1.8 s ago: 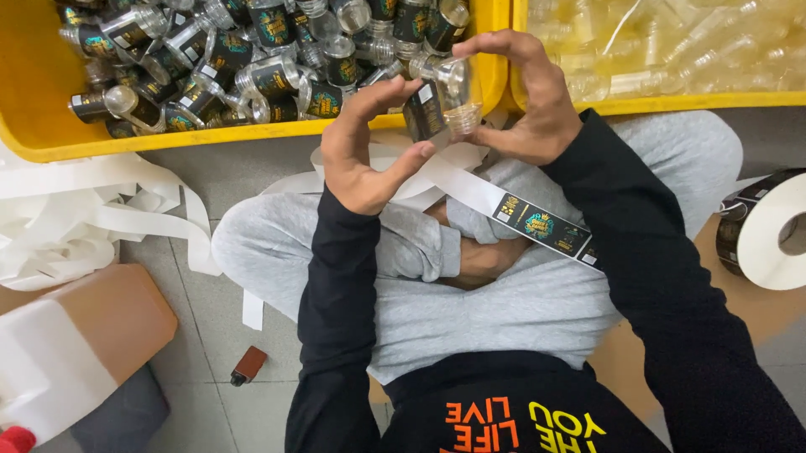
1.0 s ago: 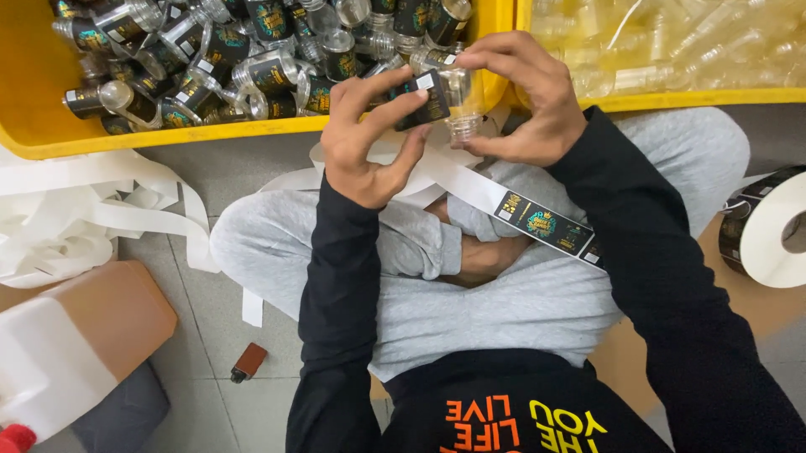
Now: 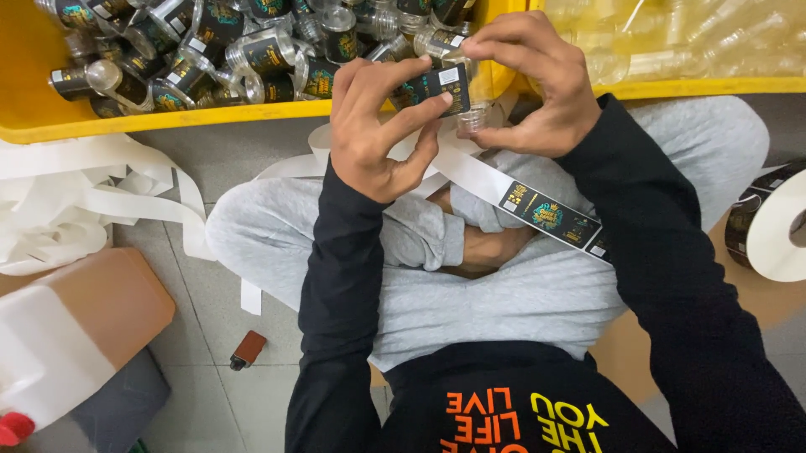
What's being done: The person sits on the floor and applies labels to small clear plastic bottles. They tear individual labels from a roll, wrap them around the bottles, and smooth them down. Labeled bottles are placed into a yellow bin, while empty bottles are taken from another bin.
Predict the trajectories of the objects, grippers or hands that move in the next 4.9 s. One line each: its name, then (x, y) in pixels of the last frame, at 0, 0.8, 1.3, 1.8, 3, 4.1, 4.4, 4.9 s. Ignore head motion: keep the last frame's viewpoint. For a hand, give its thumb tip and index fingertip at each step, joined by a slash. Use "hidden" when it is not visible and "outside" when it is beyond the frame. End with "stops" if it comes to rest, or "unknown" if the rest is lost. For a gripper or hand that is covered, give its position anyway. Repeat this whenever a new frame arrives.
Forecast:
black printed label: (432, 89) (432, 90) (431, 90) (431, 91) (434, 90) (456, 88) (461, 95) (455, 95)
left hand: (435, 125)/(449, 100) (436, 128)/(449, 100) (434, 124)/(448, 98) (433, 127)/(448, 99) (436, 122)/(445, 83) (472, 144)/(480, 92) (471, 144)/(466, 78) (471, 154)/(477, 112)
right hand: (466, 131)/(465, 53) (468, 130)/(465, 54) (468, 130)/(464, 57) (467, 132)/(465, 65) (467, 126)/(453, 70) (483, 126)/(478, 68) (480, 134)/(480, 72) (477, 137)/(470, 76)

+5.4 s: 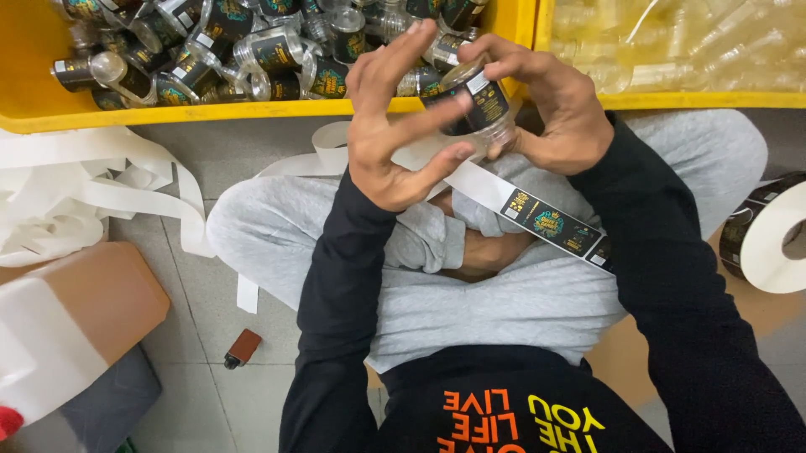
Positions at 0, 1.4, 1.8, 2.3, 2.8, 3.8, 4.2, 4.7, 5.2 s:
small clear plastic bottle: (481, 103) (485, 113) (479, 104) (467, 90) (469, 81) (464, 87) (469, 88) (466, 94) (465, 96)
black printed label: (469, 102) (463, 120) (461, 107) (450, 97) (451, 91) (456, 92) (461, 89) (463, 94) (464, 97)
left hand: (479, 151)/(476, 106) (459, 131)/(441, 71) (457, 123)/(442, 70) (453, 111)/(433, 73) (456, 113)/(435, 66) (462, 115)/(436, 72) (460, 117)/(438, 69) (456, 121)/(435, 75) (451, 121)/(435, 78)
right hand: (488, 152)/(488, 82) (500, 168)/(493, 85) (490, 159)/(481, 73) (470, 128)/(480, 50) (481, 116)/(485, 52) (488, 116)/(476, 59) (498, 109)/(480, 57) (498, 113)/(479, 63) (502, 111)/(478, 71)

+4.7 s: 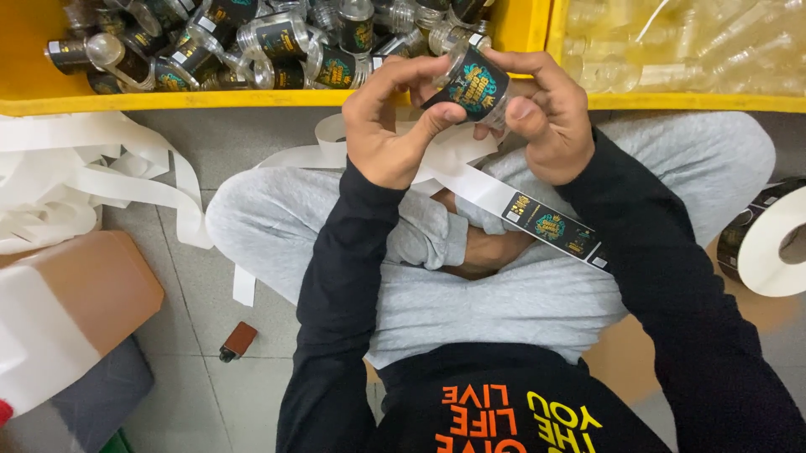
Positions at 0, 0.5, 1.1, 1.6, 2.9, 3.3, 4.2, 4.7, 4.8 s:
small clear plastic bottle: (477, 87) (476, 89) (479, 92) (482, 102) (486, 127) (487, 119) (495, 104) (489, 111) (484, 111)
black printed label: (474, 87) (475, 90) (478, 95) (482, 108) (486, 131) (490, 125) (496, 105) (489, 112) (484, 111)
left hand: (466, 115)/(446, 66) (461, 115)/(447, 70) (473, 115)/(461, 78) (474, 124)/(465, 88) (465, 128)/(466, 107) (480, 132)/(463, 105) (488, 130)/(476, 81) (487, 154)/(473, 87) (495, 148)/(470, 87)
right hand: (510, 107)/(491, 55) (513, 106)/(489, 63) (492, 108)/(494, 82) (510, 108)/(500, 95) (524, 114)/(470, 114) (517, 119)/(496, 110) (535, 71)/(476, 115) (523, 80)/(470, 133) (520, 90)/(465, 111)

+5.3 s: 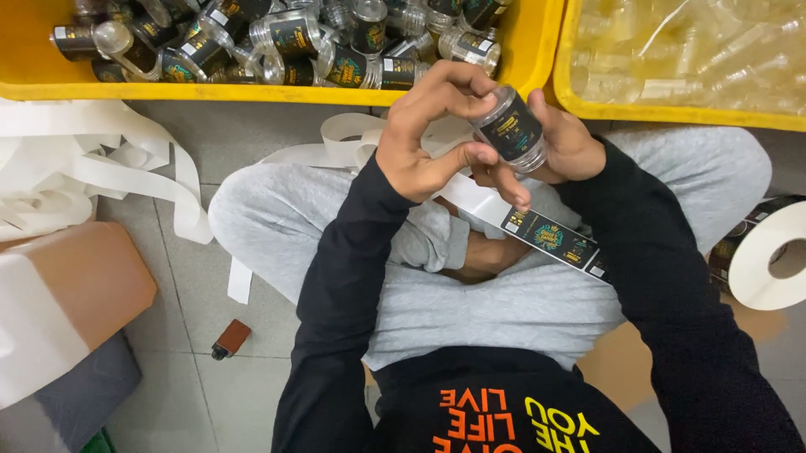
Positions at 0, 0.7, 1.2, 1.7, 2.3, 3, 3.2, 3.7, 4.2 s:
small clear plastic bottle: (511, 128) (401, 63) (283, 25) (283, 25) (283, 25) (283, 25) (283, 25) (283, 25) hidden
black printed label: (511, 130) (398, 60) (346, 44) (291, 27) (291, 27) (291, 27) (291, 27) (291, 27) hidden
strip of labels on white backing: (495, 211) (495, 211) (495, 211) (495, 211) (510, 189) (514, 158) (518, 153) (516, 158) (622, 192)
black printed label: (549, 237) (549, 237) (549, 237) (549, 237) (549, 237) (564, 197) (574, 195) (587, 199) (559, 171)
left hand: (490, 154)/(488, 118) (374, 61)/(362, 45) (273, 45)/(275, 34) (484, 252)/(501, 216) (493, 204)/(519, 172) (518, 161)/(542, 132) (525, 153)/(542, 133) (483, 122)/(523, 137) (480, 120)/(482, 124)
right hand: (541, 93)/(491, 140) (523, 89)/(446, 150) (485, 124)/(441, 148) (495, 125)/(493, 148) (535, 133)/(528, 138) (558, 194)/(565, 148) (560, 189)/(573, 150) (565, 190)/(577, 153) (679, 235)/(737, 179)

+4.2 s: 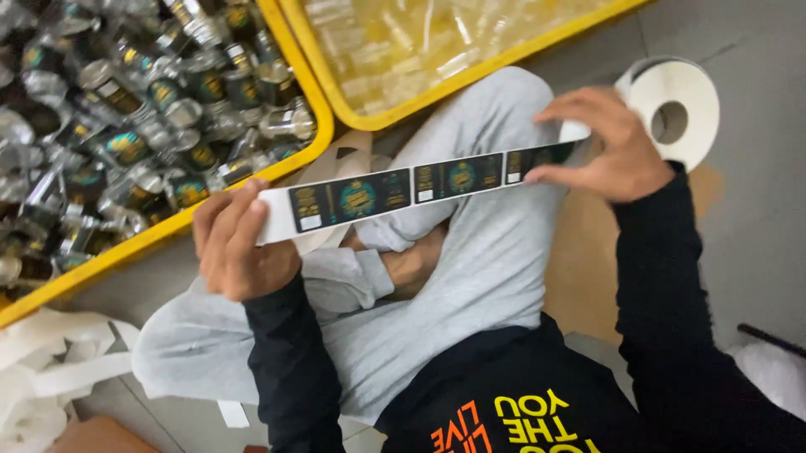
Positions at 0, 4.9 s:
strip of labels on white backing: (416, 189) (449, 171)
black printed label: (353, 200) (318, 197)
left hand: (274, 195)/(264, 201) (232, 275)/(191, 287)
right hand: (535, 183)/(539, 120) (670, 143)/(675, 101)

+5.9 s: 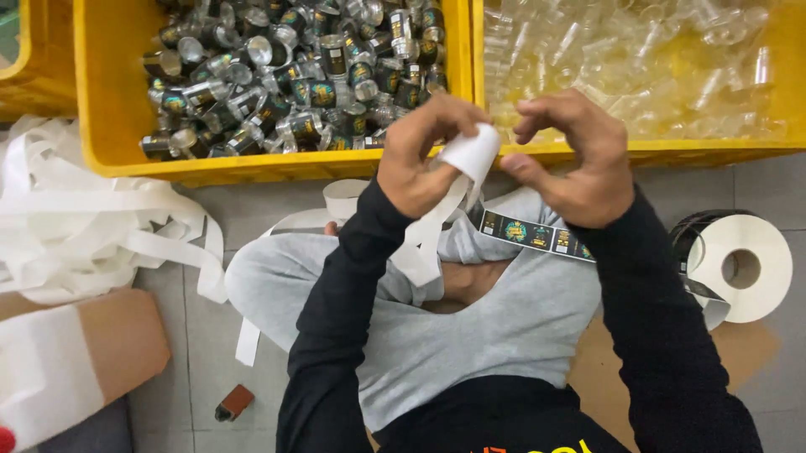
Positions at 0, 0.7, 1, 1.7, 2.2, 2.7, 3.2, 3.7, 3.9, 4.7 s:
strip of labels on white backing: (476, 189) (471, 185) (476, 185) (555, 145) (471, 193) (479, 185) stops
black printed label: (474, 201) (477, 159) (484, 154) (621, 100) (697, 87) (507, 145) (469, 155) (431, 145) (408, 133) (396, 127)
left hand: (476, 157)/(471, 137) (456, 145)/(470, 126) (466, 145)/(482, 132) (451, 169)/(463, 149) (414, 199)/(416, 173) (505, 192)/(494, 151) (468, 165)/(463, 143) (442, 172)/(418, 133) (424, 167)/(399, 126) (416, 155)/(396, 117)
right hand: (504, 166)/(520, 111) (484, 161)/(494, 122) (494, 152)/(507, 125) (666, 87)/(693, 70) (746, 105)/(783, 85) (530, 152)/(542, 147) (481, 181)/(492, 156) (542, 112)/(546, 90) (539, 133)/(542, 94) (527, 131)/(528, 116)

